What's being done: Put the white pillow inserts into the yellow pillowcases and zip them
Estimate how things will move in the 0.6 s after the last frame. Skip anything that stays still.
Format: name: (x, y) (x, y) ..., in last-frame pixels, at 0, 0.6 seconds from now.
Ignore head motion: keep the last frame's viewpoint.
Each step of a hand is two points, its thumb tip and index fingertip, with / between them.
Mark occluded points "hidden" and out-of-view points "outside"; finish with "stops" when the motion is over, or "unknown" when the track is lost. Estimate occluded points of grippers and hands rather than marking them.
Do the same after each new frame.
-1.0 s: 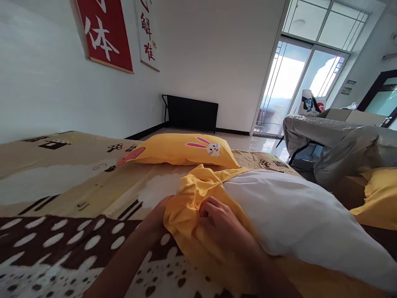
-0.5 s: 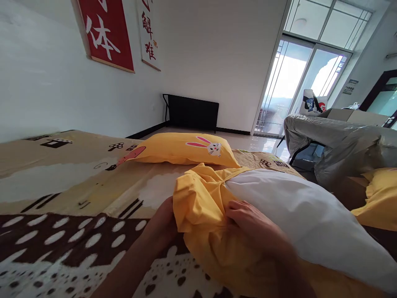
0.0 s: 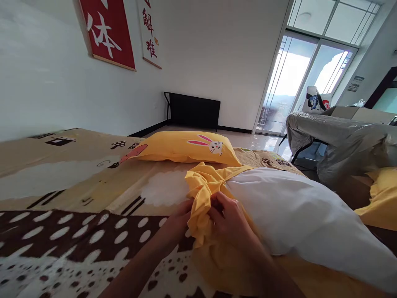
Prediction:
right hand: (207, 208)/(209, 211) (210, 203)/(205, 200)

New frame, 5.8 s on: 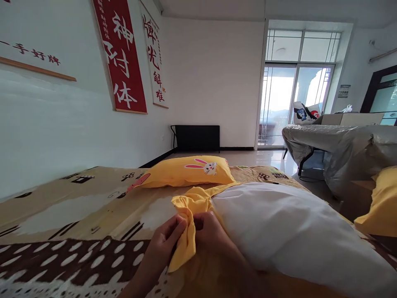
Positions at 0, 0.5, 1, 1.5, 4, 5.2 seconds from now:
yellow pillowcase: (194, 228) (186, 241) (190, 258) (189, 257) (186, 264) (183, 255)
right hand: (180, 235)/(187, 239) (186, 227)/(192, 227) (176, 237)/(182, 235) (183, 224)/(191, 227) (171, 248)/(167, 256) (173, 262)/(174, 271)

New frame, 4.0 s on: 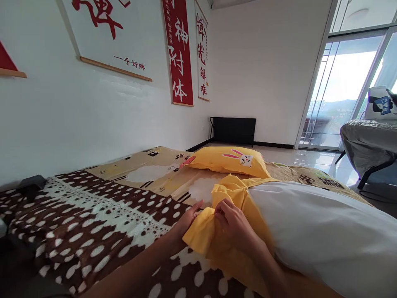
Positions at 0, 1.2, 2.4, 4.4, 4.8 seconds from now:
yellow pillowcase: (228, 230) (223, 224) (222, 208) (207, 208) (213, 213)
left hand: (209, 202)/(214, 220) (196, 231)/(201, 226) (200, 170)/(200, 174) (219, 233)/(233, 219) (234, 218)/(232, 223)
right hand: (217, 214)/(215, 219) (216, 226)/(216, 233) (266, 248)/(262, 235) (238, 225)/(230, 224) (259, 248)/(258, 243)

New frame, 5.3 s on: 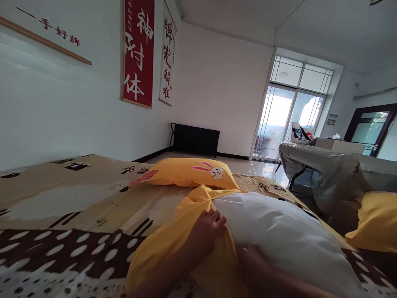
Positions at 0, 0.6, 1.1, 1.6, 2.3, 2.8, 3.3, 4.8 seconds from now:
yellow pillowcase: (189, 244) (200, 239) (196, 251) (214, 213) (189, 233) (207, 236) (205, 240) (181, 261)
left hand: (221, 226)/(223, 227) (222, 259)/(224, 259) (241, 279)/(241, 284) (200, 190)/(200, 189) (208, 258)/(207, 278) (228, 296)/outside (172, 240)/(166, 247) (145, 242)/(132, 254)
right hand: (241, 273)/(235, 273) (244, 254)/(241, 255) (243, 269)/(238, 266) (232, 219)/(228, 210) (218, 208)/(217, 207) (239, 210)/(237, 211) (240, 224)/(239, 229) unknown

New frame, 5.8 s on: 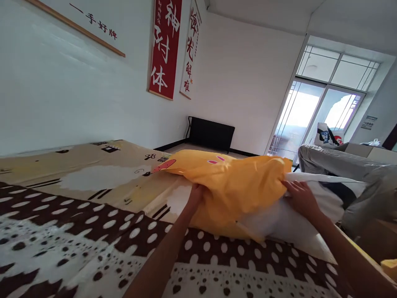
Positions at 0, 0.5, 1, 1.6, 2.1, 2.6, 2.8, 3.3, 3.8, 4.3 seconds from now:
yellow pillowcase: (236, 192) (246, 192) (255, 199) (260, 200) (256, 192) (258, 201) (258, 201) (262, 203) stops
white pillow insert: (304, 211) (320, 211) stops
left hand: (205, 180)/(208, 175) (211, 186)/(211, 184) (203, 216)/(214, 208) (219, 215)/(218, 220) unknown
right hand: (290, 191)/(283, 181) (235, 180)/(228, 171) (233, 206)/(224, 199) (244, 192)/(241, 190) (236, 203)/(232, 190) (219, 203)/(216, 199) (221, 202)/(219, 204) (227, 199)/(230, 205) (226, 199)/(223, 192) (227, 203)/(224, 207)

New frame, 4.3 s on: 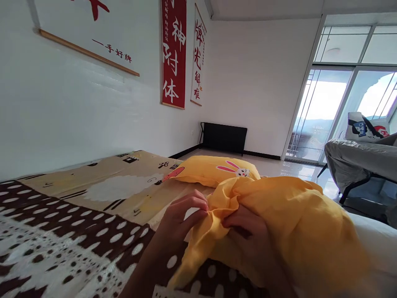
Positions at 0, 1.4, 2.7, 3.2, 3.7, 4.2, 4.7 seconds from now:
yellow pillowcase: (276, 228) (284, 239) (251, 265) (251, 264) (250, 263) (247, 266) (251, 263)
left hand: (207, 212)/(207, 218) (213, 218)/(205, 221) (179, 203)/(182, 202) (189, 207)/(192, 200) (176, 197)/(180, 206) (174, 209)/(179, 200) (183, 217)/(186, 209)
right hand: (228, 227)/(223, 232) (241, 204)/(236, 188) (206, 202)/(218, 214) (199, 199)/(211, 210) (194, 205)/(196, 208) (199, 200)/(199, 202) (197, 198)/(199, 198)

